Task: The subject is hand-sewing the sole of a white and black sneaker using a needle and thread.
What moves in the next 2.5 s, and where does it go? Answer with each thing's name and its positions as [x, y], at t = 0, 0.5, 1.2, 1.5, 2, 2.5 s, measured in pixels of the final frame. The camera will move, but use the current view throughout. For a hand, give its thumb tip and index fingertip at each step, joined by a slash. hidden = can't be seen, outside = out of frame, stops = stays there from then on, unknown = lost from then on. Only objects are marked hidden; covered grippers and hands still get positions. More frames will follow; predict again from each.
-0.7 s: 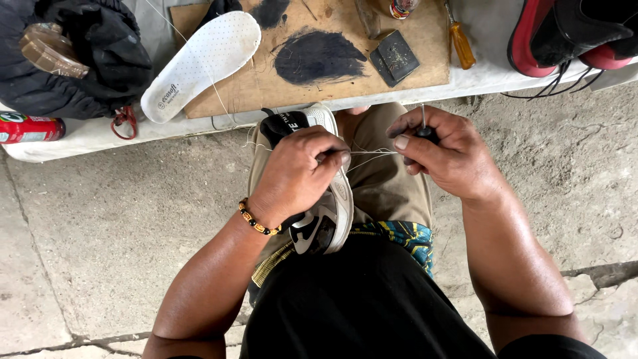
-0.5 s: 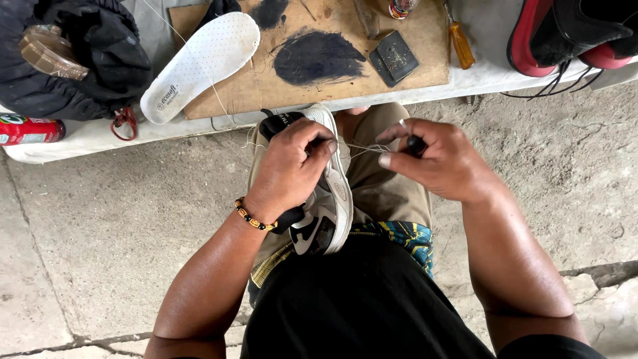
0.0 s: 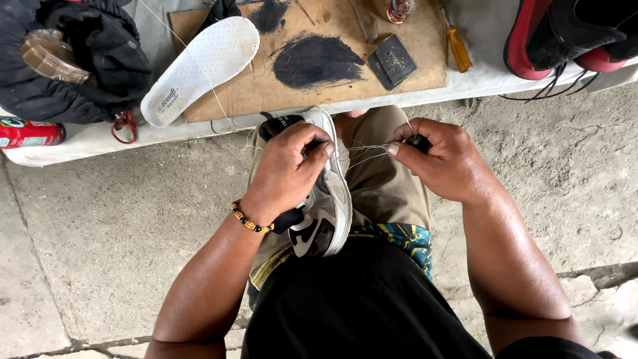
black-handled sewing awl: [419, 143] [419, 142] [420, 141] [408, 144] [422, 141] [435, 136]
left hand: [327, 144]/[331, 145] [329, 153]/[334, 150] [331, 152]/[338, 147] [336, 167]/[343, 168] [315, 134]/[317, 133] [319, 135]/[325, 122]
right hand: [392, 149]/[397, 143] [390, 149]/[396, 144] [394, 146]/[399, 141] [388, 147]/[389, 139] [398, 142]/[400, 133] [405, 135]/[406, 126]

